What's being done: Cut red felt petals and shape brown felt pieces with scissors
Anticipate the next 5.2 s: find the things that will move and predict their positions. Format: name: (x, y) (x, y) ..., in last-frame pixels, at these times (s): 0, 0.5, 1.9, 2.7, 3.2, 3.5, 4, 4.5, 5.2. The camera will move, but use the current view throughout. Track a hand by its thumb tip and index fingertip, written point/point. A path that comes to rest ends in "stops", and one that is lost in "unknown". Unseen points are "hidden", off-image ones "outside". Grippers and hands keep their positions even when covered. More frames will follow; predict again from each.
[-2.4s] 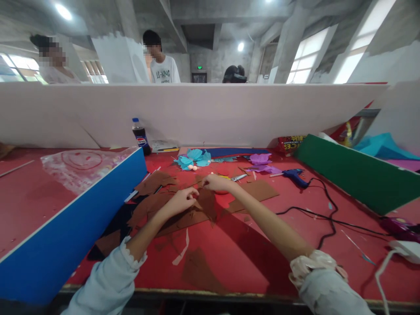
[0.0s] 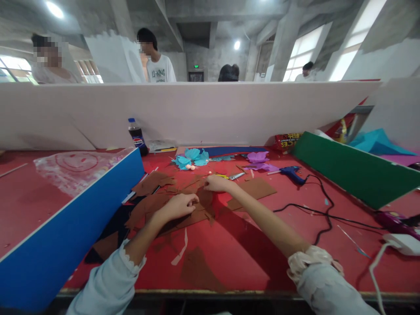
rounded brown felt scrap: (203, 199) (203, 198) (192, 196) (173, 185) (158, 188) (149, 190) hidden hidden hidden
jagged brown felt scrap: hidden hidden hidden hidden hidden hidden hidden (165, 195) (172, 185)
left hand: (193, 207)/(198, 205) (194, 205)/(199, 204) (193, 187)/(194, 194) (171, 183)/(173, 182) unknown
right hand: (207, 189)/(208, 190) (205, 189)/(207, 190) (195, 197)/(198, 197) (198, 185)/(198, 193) (198, 187)/(197, 193) (198, 186)/(197, 191) (198, 187)/(198, 192) (198, 188)/(198, 192) (199, 182)/(196, 186)

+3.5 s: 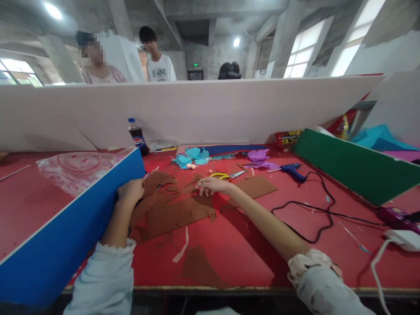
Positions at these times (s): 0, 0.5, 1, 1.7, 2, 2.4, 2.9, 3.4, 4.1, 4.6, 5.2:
jagged brown felt scrap: hidden hidden (165, 194) (172, 184) (183, 184) (180, 192) (202, 177) (218, 168) (210, 168) (200, 172) (194, 184)
left hand: (141, 188)/(144, 186) (157, 194)/(159, 191) (158, 193)/(158, 194) (167, 180)/(168, 178) (175, 180)/(178, 170) (177, 179)/(178, 170) (168, 178)/(171, 172) (169, 179)/(172, 177) (205, 179)/(204, 183) (190, 175)/(190, 172) (190, 185)/(190, 179)
right hand: (198, 185)/(197, 190) (198, 186)/(198, 190) (198, 186)/(198, 191) (199, 181)/(196, 185) (195, 181)/(192, 176) (193, 181)/(194, 184) (207, 166)/(201, 167) (224, 151)/(220, 152) (214, 159)/(214, 161) (218, 158)/(218, 160) (226, 158)/(224, 162)

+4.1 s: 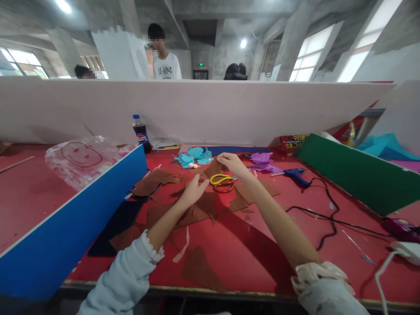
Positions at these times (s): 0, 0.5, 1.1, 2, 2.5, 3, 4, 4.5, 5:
yellow and red handled scissors: (225, 181) (225, 181) (225, 181) (219, 177) (221, 167) (225, 169) stops
red felt petal: hidden hidden hidden (218, 208) (215, 207) (212, 205) (208, 173) (211, 173) (216, 173)
jagged brown felt scrap: (214, 169) (204, 172) (197, 184) (191, 181) stops
squarish brown felt piece: (243, 195) (243, 195) (243, 195) (243, 195) (243, 195) (230, 190) (225, 180) (222, 175) (222, 178)
left hand: (209, 180)/(207, 183) (193, 174)/(193, 172) (192, 184)/(192, 179) (220, 215)/(224, 202) (219, 213)/(221, 207) (215, 211)/(215, 208) (195, 180)/(198, 173) unknown
right hand: (218, 159)/(218, 162) (223, 159)/(222, 161) (230, 159)/(228, 164) (224, 184)/(223, 183) (220, 170)/(217, 168) (228, 179)/(228, 178) (235, 163)/(236, 167) (230, 159)/(224, 158) (228, 160)/(223, 160)

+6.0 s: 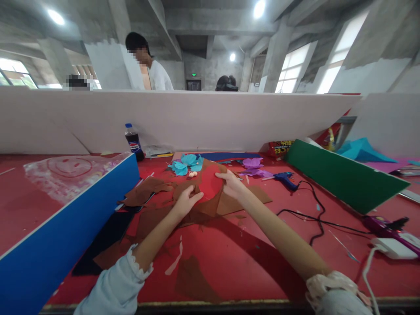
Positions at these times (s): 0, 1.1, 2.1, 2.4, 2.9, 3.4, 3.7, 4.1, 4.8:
yellow and red handled scissors: (218, 176) (218, 176) (220, 173) (218, 178) (212, 182) (199, 179) (196, 191) (199, 194) (200, 196)
red felt petal: (210, 183) (211, 178) (245, 179) (244, 178) (237, 183) (235, 180) (227, 180) stops
squarish brown felt piece: (209, 189) (209, 184) (243, 183) (242, 183) (235, 187) (234, 185) (225, 184) stops
left hand: (204, 194)/(204, 191) (201, 194)/(199, 195) (218, 182)/(222, 178) (215, 189)/(215, 184) (209, 189)/(209, 184) (199, 185)/(202, 181) (189, 200)/(198, 192) (190, 204)/(200, 195) (195, 205)/(202, 195)
right hand: (215, 175)/(214, 168) (214, 182)/(215, 184) (247, 182)/(245, 183) (246, 183)/(243, 182) (241, 185)/(238, 186) (239, 183)/(235, 185) (231, 181)/(227, 183) stops

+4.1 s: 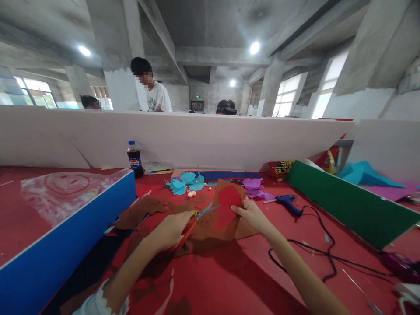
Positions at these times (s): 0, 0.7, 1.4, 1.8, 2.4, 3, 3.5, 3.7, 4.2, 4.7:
yellow and red handled scissors: (196, 218) (197, 220) (196, 221) (196, 221) (197, 224) (198, 225) (198, 225) (198, 226) stops
red felt petal: (228, 204) (228, 204) (227, 205) (227, 204) (228, 207) (229, 207) (228, 208) (228, 208) (228, 211) (230, 213)
squarish brown felt piece: (224, 211) (225, 212) (224, 212) (224, 212) (225, 214) (226, 214) (226, 215) (226, 216) (227, 219) (230, 222)
left hand: (186, 230)/(197, 219) (191, 232)/(200, 220) (190, 232)/(199, 220) (189, 233)/(197, 222) (190, 235)/(196, 227) (193, 239)/(197, 226) (194, 235)/(199, 225) (193, 237)/(197, 227) (189, 236)/(194, 232) (189, 237)/(198, 228)
right hand: (231, 208)/(226, 207) (232, 207)/(225, 207) (231, 208)/(225, 208) (231, 208)/(224, 206) (232, 210)/(227, 210) (233, 210)/(228, 209) (231, 212)/(227, 212) (232, 211)/(227, 213) (234, 214)/(232, 218) (236, 215)/(237, 220)

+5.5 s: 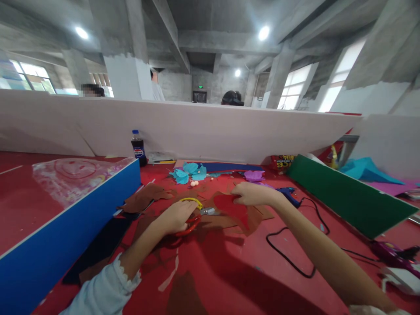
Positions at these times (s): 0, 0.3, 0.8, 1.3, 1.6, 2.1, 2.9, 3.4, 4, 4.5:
red felt petal: (231, 207) (231, 209) (229, 210) (229, 210) (229, 210) (229, 211) (228, 213) (228, 213) (225, 214) (223, 216)
squarish brown felt piece: (234, 213) (235, 214) (234, 215) (234, 216) (234, 216) (234, 217) (233, 220) (233, 220) (232, 221) (231, 222)
left hand: (191, 221)/(201, 211) (191, 222)/(201, 212) (192, 221)/(200, 214) (189, 222)/(199, 217) (188, 223)/(198, 217) (189, 222)/(202, 215) (190, 223)/(200, 218) (189, 224)/(198, 219) stops

